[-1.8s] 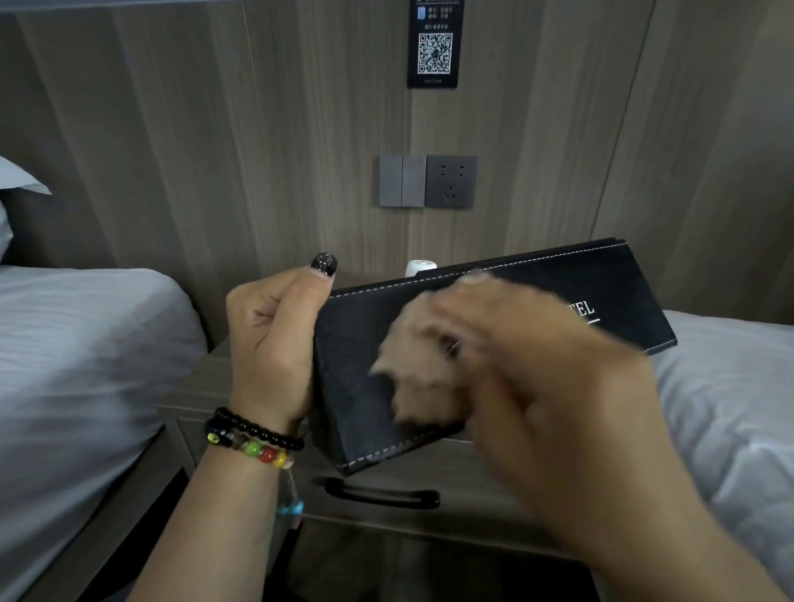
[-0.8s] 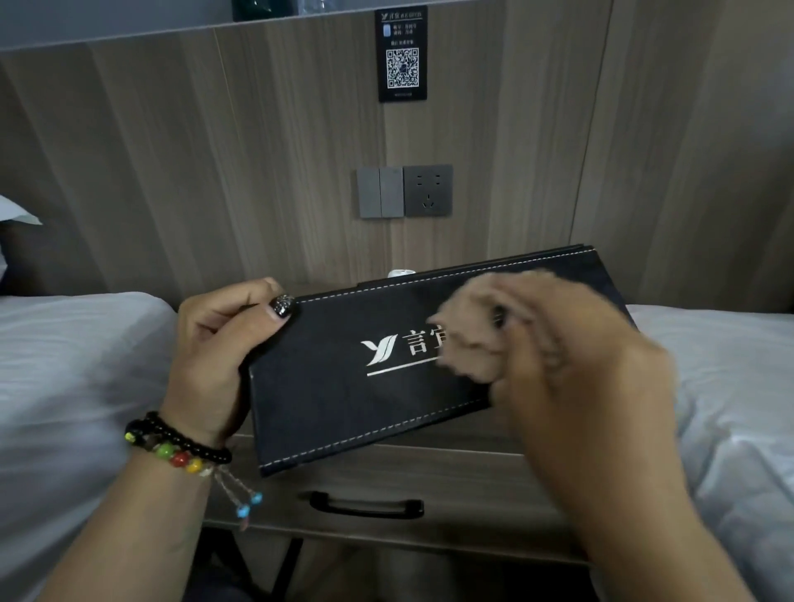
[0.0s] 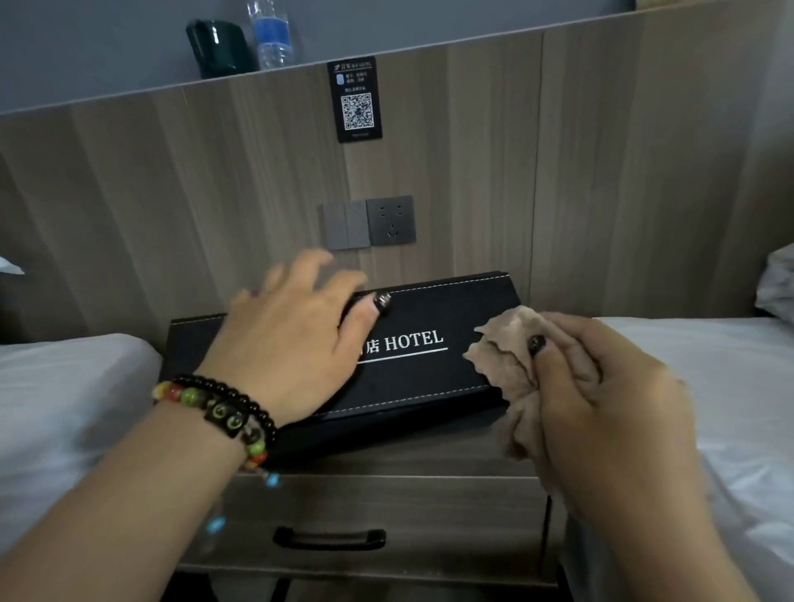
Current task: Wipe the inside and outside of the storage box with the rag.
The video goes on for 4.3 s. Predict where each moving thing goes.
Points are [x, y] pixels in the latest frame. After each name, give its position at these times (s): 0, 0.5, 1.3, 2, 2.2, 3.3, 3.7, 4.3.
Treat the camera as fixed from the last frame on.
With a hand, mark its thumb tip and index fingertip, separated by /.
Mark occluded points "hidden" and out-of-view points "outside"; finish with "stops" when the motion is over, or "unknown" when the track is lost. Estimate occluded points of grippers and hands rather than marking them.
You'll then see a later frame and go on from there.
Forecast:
black leather storage box: [347, 366] [363, 437] [345, 428] [308, 404] [288, 338] [316, 352] [297, 346] [265, 334]
beige rag: [524, 379] [556, 479] [541, 483] [226, 257] [394, 185] [152, 277] [404, 297] [385, 229]
left hand: [374, 285]/[365, 266] [444, 441]/[409, 405] [498, 416]/[424, 427] [268, 274]/[274, 315] [150, 280]/[256, 256] [138, 243]/[234, 245] unknown
right hand: [546, 337]/[516, 319] [575, 433]/[568, 401] [555, 442]/[548, 409] [227, 162]/[161, 145] [407, 131]/[371, 126] [154, 203]/[140, 209] [395, 215]/[361, 222] [374, 161]/[329, 136]

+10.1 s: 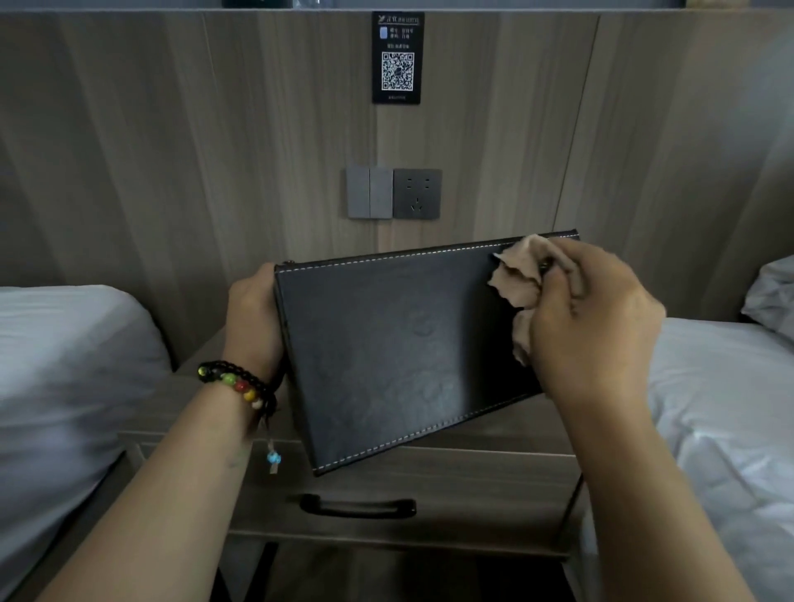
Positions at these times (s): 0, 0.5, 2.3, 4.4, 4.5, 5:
black leather storage box: hidden [479, 419] [478, 415] [424, 298] [434, 297] [474, 322]
beige rag: [525, 285] [381, 396] [318, 454] [624, 240] [605, 256] [330, 193]
right hand: [565, 269]/[550, 241] [417, 397]/[394, 357] [355, 444]/[328, 446] [663, 151]/[606, 80] [643, 169]/[590, 103] [336, 113]/[313, 142]

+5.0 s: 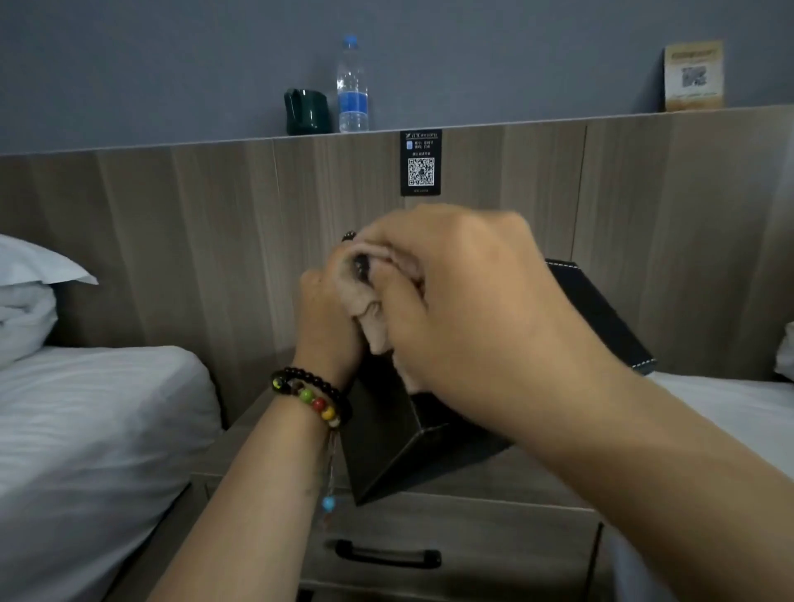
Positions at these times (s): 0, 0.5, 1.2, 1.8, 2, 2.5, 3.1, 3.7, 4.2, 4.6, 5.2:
black leather storage box: [471, 385] [442, 384] [436, 376] [490, 385] [518, 440] outside [437, 506] [428, 517] [392, 495] [373, 456] [383, 443]
beige rag: [370, 308] [423, 319] [462, 338] [650, 360] [634, 364] [743, 548] [576, 558] [433, 499] [430, 469] [366, 404] [417, 367]
left hand: [375, 256]/[385, 264] [390, 229]/[374, 292] [376, 244]/[382, 279] [383, 251]/[405, 305] [416, 296]/[424, 356] [490, 478]/[480, 570] [365, 461]/[367, 409] [362, 489]/[353, 429] [338, 432]/[358, 398] [314, 380]/[339, 363] [329, 368]/[341, 356]
right hand: [374, 267]/[360, 278] [448, 280]/[417, 279] [496, 314]/[464, 312] [661, 303]/[629, 294] [658, 321]/[616, 312] [723, 475]/[689, 476] [572, 501]/[536, 486] [438, 450]/[412, 462] [425, 417]/[402, 428] [372, 363]/[355, 365] [414, 327]/[412, 343]

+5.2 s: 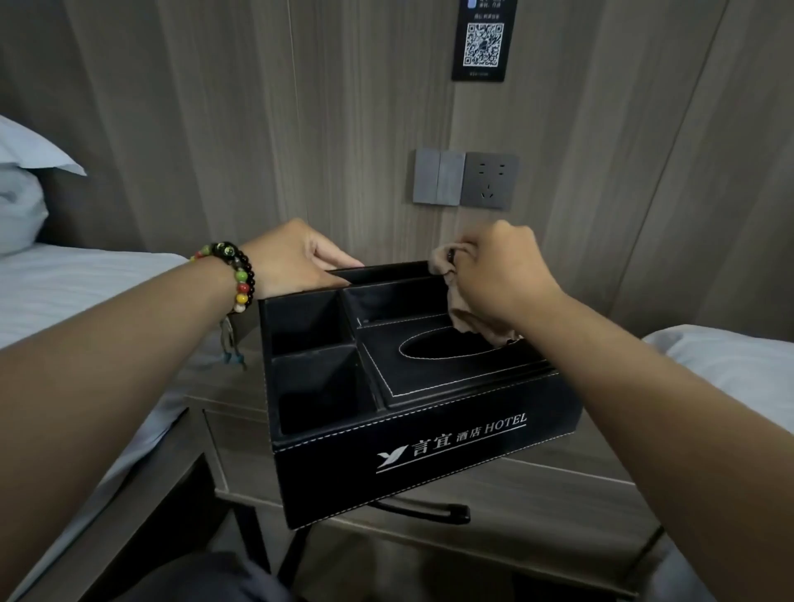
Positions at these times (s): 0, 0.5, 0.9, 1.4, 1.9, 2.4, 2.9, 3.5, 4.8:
black leather storage box: [416, 385] [419, 382] [420, 382] [420, 381] [413, 382] [409, 383] [416, 383] [420, 384] [423, 370]
beige rag: [465, 298] [378, 329] [393, 373] [395, 393] [536, 353] [480, 308] [406, 329] [404, 345] [379, 330]
left hand: [354, 289]/[369, 275] [350, 288]/[363, 274] [351, 283]/[361, 274] [359, 271]/[349, 284] [398, 256]/[359, 287] [414, 286]/[364, 293] [410, 282]/[364, 292] [381, 247]/[343, 290] [383, 256]/[346, 288]
right hand: [467, 247]/[462, 267] [374, 303]/[368, 312] [399, 367]/[375, 368] [404, 386]/[382, 369] [546, 324]/[533, 330] [494, 293]/[490, 287] [403, 323]/[385, 323] [389, 335]/[369, 339] [378, 314]/[360, 313]

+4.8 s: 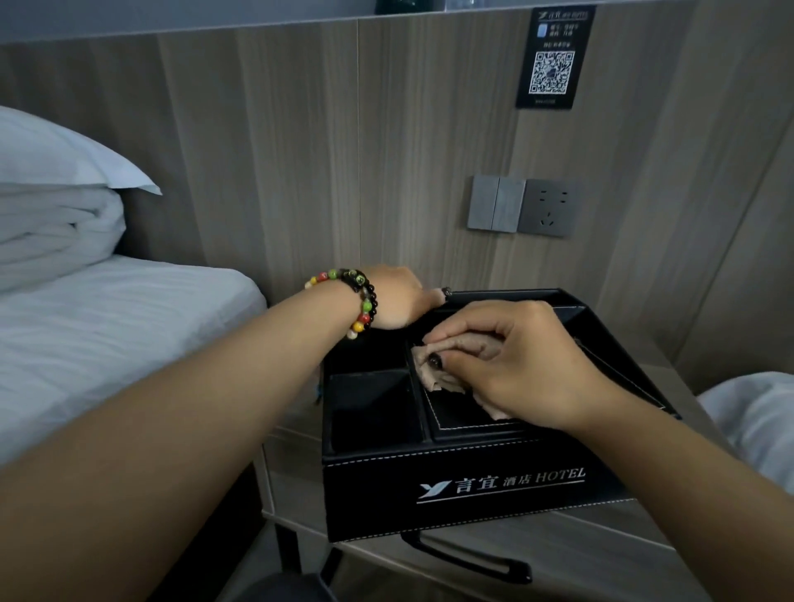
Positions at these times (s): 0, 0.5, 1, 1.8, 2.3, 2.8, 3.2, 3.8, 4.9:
black leather storage box: [484, 410] [488, 412] [493, 415] [466, 408] [497, 433] [501, 419] [491, 417] [474, 427] [443, 394]
beige rag: [449, 370] [368, 384] [453, 356] [478, 418] [738, 451] [583, 368] [548, 360] [650, 416] [708, 497]
right hand: [447, 353]/[430, 351] [367, 375]/[347, 366] [442, 324]/[417, 322] [519, 438]/[488, 418] [762, 423]/[737, 396] [612, 360]/[590, 348] [572, 342]/[547, 335] [680, 423]/[689, 394] [717, 454]/[707, 416]

